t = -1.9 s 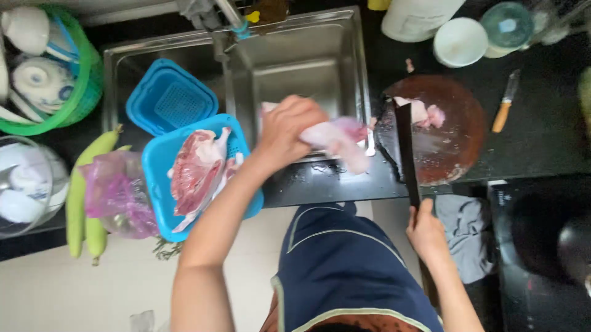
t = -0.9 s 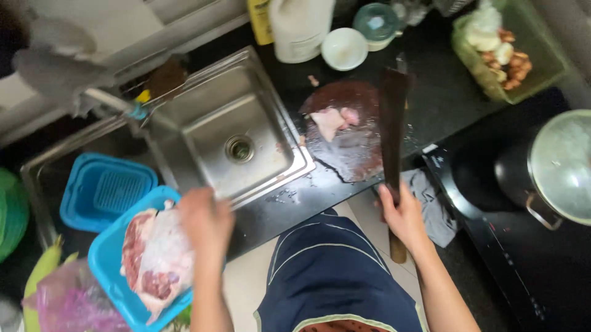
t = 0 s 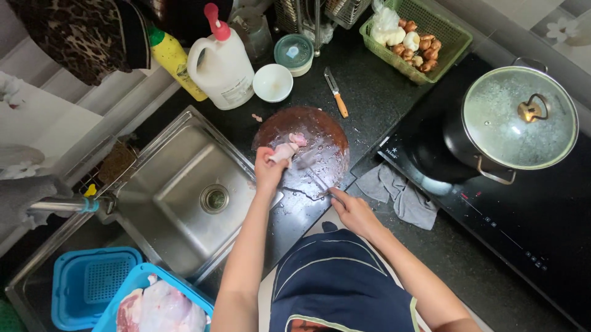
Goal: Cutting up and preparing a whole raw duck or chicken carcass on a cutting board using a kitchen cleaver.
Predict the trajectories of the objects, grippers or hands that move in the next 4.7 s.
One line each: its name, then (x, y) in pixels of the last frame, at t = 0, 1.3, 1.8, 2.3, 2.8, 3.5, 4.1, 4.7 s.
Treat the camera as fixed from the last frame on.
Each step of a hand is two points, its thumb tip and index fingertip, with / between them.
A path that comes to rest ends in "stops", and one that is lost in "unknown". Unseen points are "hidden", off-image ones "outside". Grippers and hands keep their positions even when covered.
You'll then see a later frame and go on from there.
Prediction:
long cleaver with wooden handle: (321, 184) (293, 202) (258, 198) (253, 209) (252, 209) (237, 212) (239, 213) (243, 219)
small pale piece of raw duck: (282, 153) (255, 174) (260, 185) (233, 192) (230, 194) (210, 204) (217, 213) (202, 221)
left hand: (286, 161)/(275, 152) (249, 182)/(249, 175) (253, 192)/(256, 184) (230, 199)/(227, 192) (223, 202)/(225, 198) (206, 209)/(211, 204) (213, 214)/(216, 207) (204, 227)/(199, 208)
right hand: (332, 201)/(330, 187) (319, 224)/(316, 203) (288, 218)/(283, 194) (286, 226)/(279, 201) (281, 227)/(275, 203) (271, 224)/(256, 198) (251, 224)/(241, 207) (264, 233)/(253, 218)

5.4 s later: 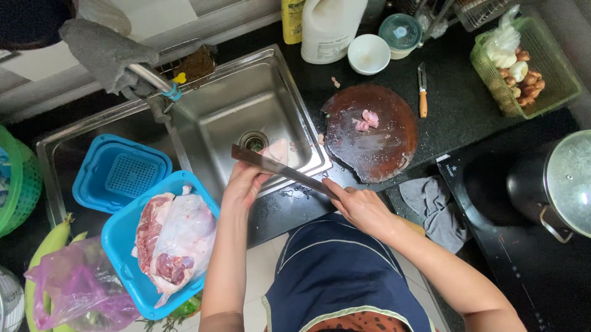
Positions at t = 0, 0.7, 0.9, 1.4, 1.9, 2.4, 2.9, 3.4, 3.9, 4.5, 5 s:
long cleaver with wooden handle: (303, 179) (289, 167) (290, 167) (290, 174) (289, 168) (287, 167) (296, 170) (288, 166) (289, 167) (290, 175) (288, 159)
small pale piece of raw duck: (274, 155) (293, 157) (290, 157) (284, 159) (294, 160) (291, 162) (279, 165) (290, 170) (288, 176) (289, 168) (296, 180)
left hand: (265, 165)/(265, 152) (282, 166)/(290, 161) (275, 158)/(285, 158) (269, 162)/(273, 162) (283, 162)/(289, 162) (280, 162)/(285, 161) (270, 156)/(277, 155) (284, 165)/(288, 165) (282, 170)/(287, 171) (283, 172)/(287, 169) (298, 173)/(301, 168)
right hand: (332, 200)/(325, 177) (318, 193)/(314, 158) (317, 193)/(310, 162) (318, 197)/(308, 167) (318, 195)/(312, 161) (314, 191)/(309, 156) (314, 188)/(307, 165) (316, 188)/(309, 155) (314, 188)/(306, 160) (311, 199)/(310, 167) (306, 188)/(306, 162)

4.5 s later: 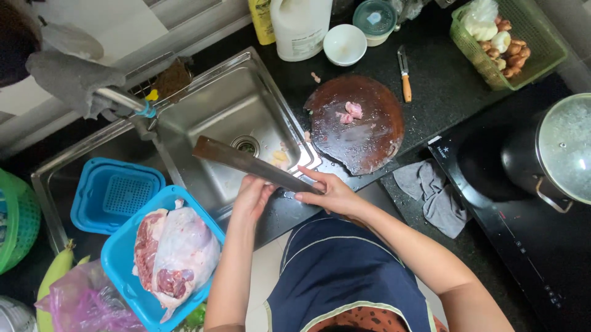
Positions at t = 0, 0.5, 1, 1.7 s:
long cleaver with wooden handle: (275, 175) (271, 159) (294, 143) (276, 184)
small pale piece of raw duck: (276, 168) (283, 179) (277, 182) (253, 159)
yellowish scrap of duck fat: hidden (291, 159) (296, 131) (296, 131)
left hand: (271, 173)/(274, 170) (284, 172)/(287, 167) (278, 182)/(279, 172) (250, 178)/(250, 170)
right hand: (298, 198)/(296, 166) (292, 187)/(291, 160) (292, 145)/(288, 140) (297, 207)/(288, 185)

